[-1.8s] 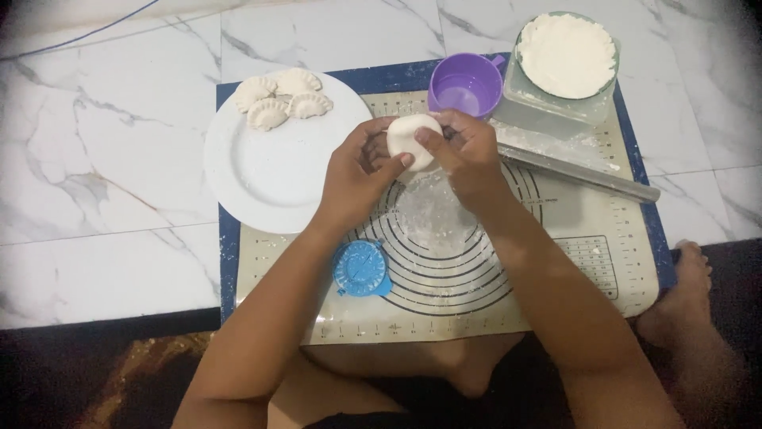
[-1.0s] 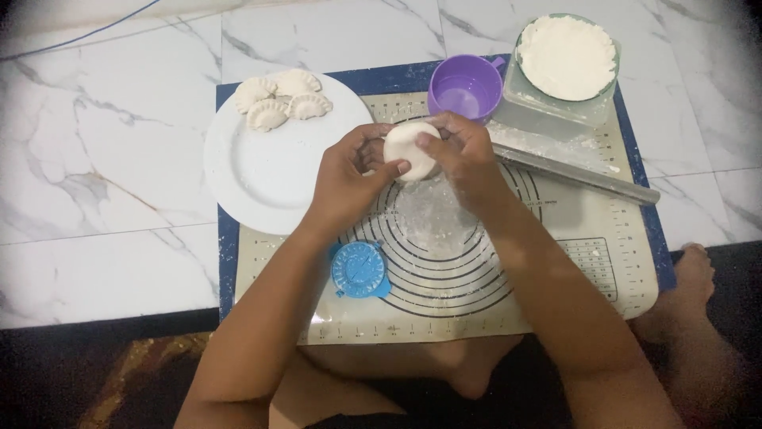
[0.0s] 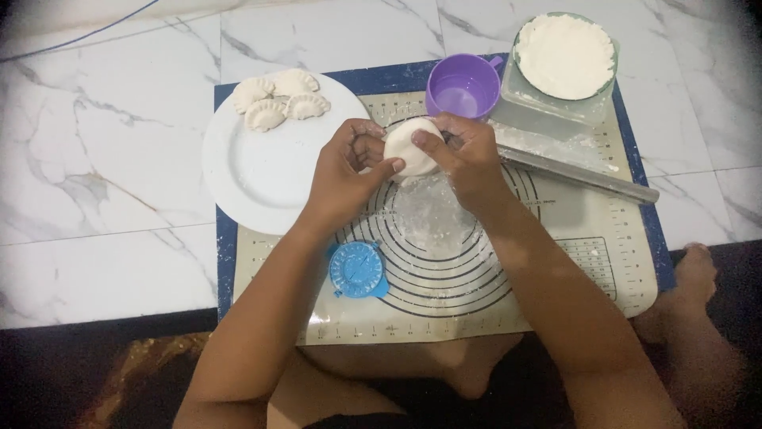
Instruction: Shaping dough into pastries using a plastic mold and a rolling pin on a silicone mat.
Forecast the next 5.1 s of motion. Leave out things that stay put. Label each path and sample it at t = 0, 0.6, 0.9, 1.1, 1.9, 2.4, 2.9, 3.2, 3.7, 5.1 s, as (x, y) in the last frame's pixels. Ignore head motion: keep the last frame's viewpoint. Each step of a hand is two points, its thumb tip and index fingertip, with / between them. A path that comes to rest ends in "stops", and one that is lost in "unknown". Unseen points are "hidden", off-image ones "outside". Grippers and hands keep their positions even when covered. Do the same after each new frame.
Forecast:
left hand: (398, 164)/(382, 135) (401, 157)/(379, 118) (394, 159)/(374, 124) (395, 160)/(373, 126) (394, 155)/(377, 129) (396, 152)/(378, 123) (404, 172)/(387, 136) (402, 161)/(384, 130) (397, 158)/(378, 123) (397, 156)/(382, 120)
right hand: (413, 133)/(416, 141) (418, 128)/(420, 112) (415, 130)/(417, 133) (413, 130)/(416, 137) (406, 142)/(406, 149) (405, 138)/(408, 147) (416, 136)/(409, 146) (416, 127)/(408, 138) (407, 143)/(415, 128) (403, 148)/(404, 142)

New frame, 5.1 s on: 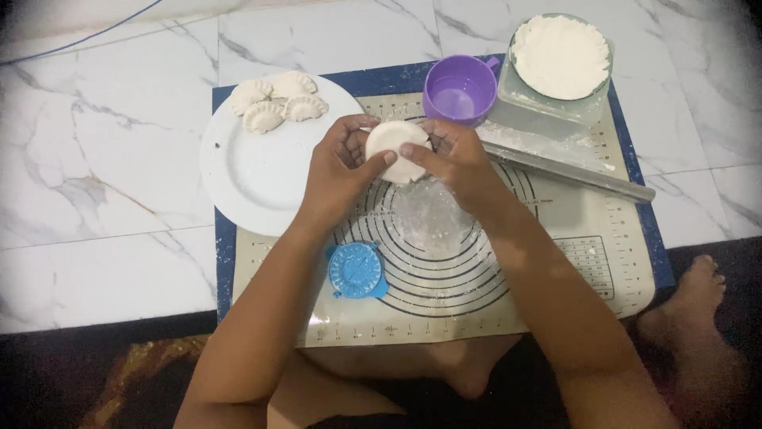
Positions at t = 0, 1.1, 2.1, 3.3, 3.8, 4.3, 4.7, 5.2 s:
flat dough disc: (398, 151) (410, 152) (404, 151) (408, 145) (422, 133) (414, 141) (408, 150) (408, 158)
left hand: (394, 157)/(379, 121) (395, 161)/(380, 126) (388, 158)/(374, 124) (381, 146)/(364, 120) (371, 130)/(366, 115) (395, 157)/(378, 131) (393, 156)/(376, 130) (397, 164)/(382, 130)
right hand: (400, 148)/(401, 143) (423, 125)/(414, 127) (414, 127)/(412, 141) (407, 143)/(411, 127) (428, 124)/(430, 109) (417, 131)/(424, 113) (413, 138)/(419, 117) (413, 142)/(413, 126)

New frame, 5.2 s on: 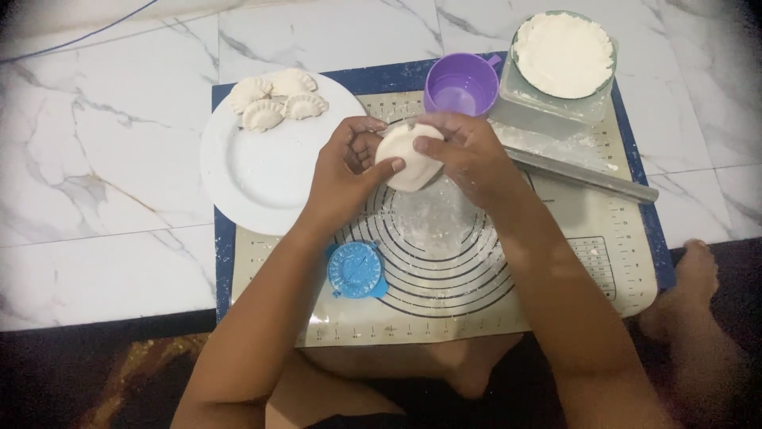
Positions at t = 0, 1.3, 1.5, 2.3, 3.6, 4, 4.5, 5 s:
flat dough disc: (410, 156) (413, 153) (414, 156) (409, 157) (433, 126) (435, 161) (440, 243) (440, 243)
left hand: (399, 162)/(383, 128) (394, 158)/(375, 128) (394, 158)/(375, 127) (390, 162)/(373, 124) (344, 272)/(324, 254) (334, 273)/(318, 254) (331, 264)/(314, 247) (369, 264)/(353, 238)
right hand: (415, 140)/(415, 123) (409, 150)/(413, 131) (409, 151)/(413, 133) (425, 136)/(422, 130) (438, 125)/(449, 94) (445, 159)/(439, 134) (540, 181)/(549, 150) (544, 174)/(547, 155)

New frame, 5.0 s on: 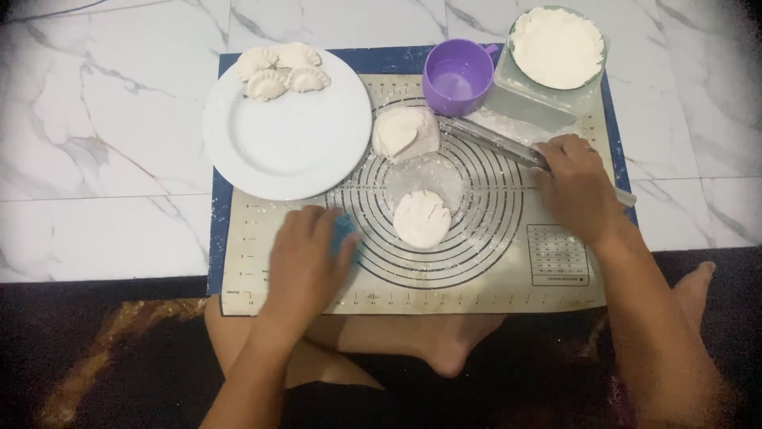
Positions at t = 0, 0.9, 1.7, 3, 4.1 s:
flat dough disc: (421, 218) (425, 211) (432, 214) (435, 238) (435, 238)
metal rolling pin: (542, 160) (553, 162) (556, 170) (462, 206) (471, 244)
left hand: (353, 235)/(340, 209) (437, 239)/(409, 188) (435, 247)/(450, 209) (429, 244)/(414, 182) (432, 331)/(421, 258)
right hand: (530, 166)/(534, 149) (543, 170)/(542, 147) (546, 180)/(548, 161) (460, 190)/(454, 168) (480, 272)/(467, 238)

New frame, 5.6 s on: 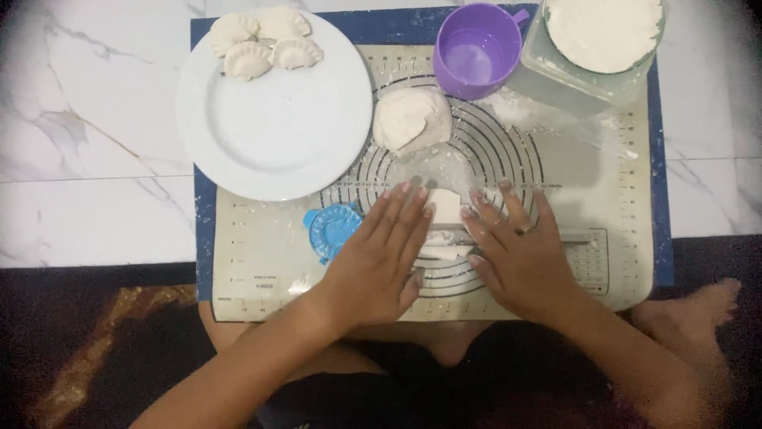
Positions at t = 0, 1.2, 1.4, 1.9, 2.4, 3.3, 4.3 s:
metal rolling pin: (476, 237) (556, 203) (558, 219) (555, 215) (563, 183) (641, 155) (565, 181)
left hand: (417, 271)/(430, 206) (517, 187)/(557, 154) (550, 185)/(548, 189) (528, 182)/(530, 179) (514, 165)/(514, 163) (448, 127)/(428, 123) (454, 119)/(434, 101)
right hand: (470, 254)/(459, 214) (568, 209)/(543, 213) (556, 230)/(539, 212) (553, 258)/(560, 248) (618, 204)/(634, 195) (753, 202)/outside (604, 220)/(626, 210)

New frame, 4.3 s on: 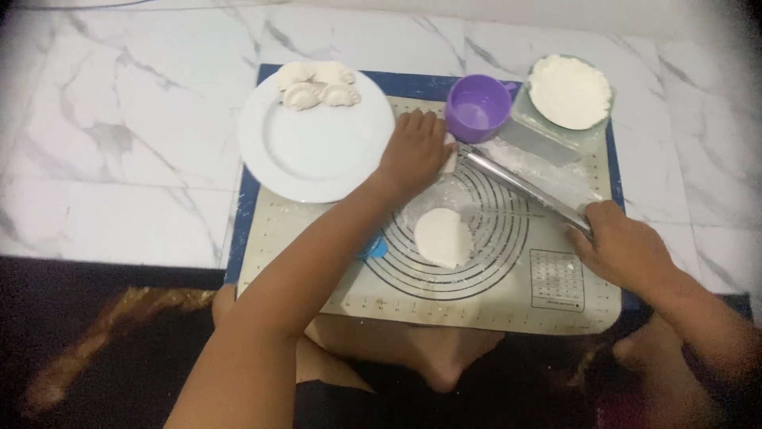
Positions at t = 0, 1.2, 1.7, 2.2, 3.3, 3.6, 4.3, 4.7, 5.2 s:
left hand: (454, 140)/(438, 128) (439, 114)/(432, 98) (348, 83)/(424, 86) (362, 94)/(440, 102) (366, 98)/(446, 104) (366, 100)/(444, 102) (359, 105)/(428, 91) (352, 96)/(406, 76) (365, 88)/(405, 72)
right hand: (573, 232)/(590, 226) (556, 229)/(572, 208) (444, 174)/(453, 151) (429, 125)/(424, 129) (422, 146)/(425, 149) (426, 142)/(427, 148) (415, 157)/(416, 151) (438, 139)/(439, 140) (455, 167)/(446, 142)

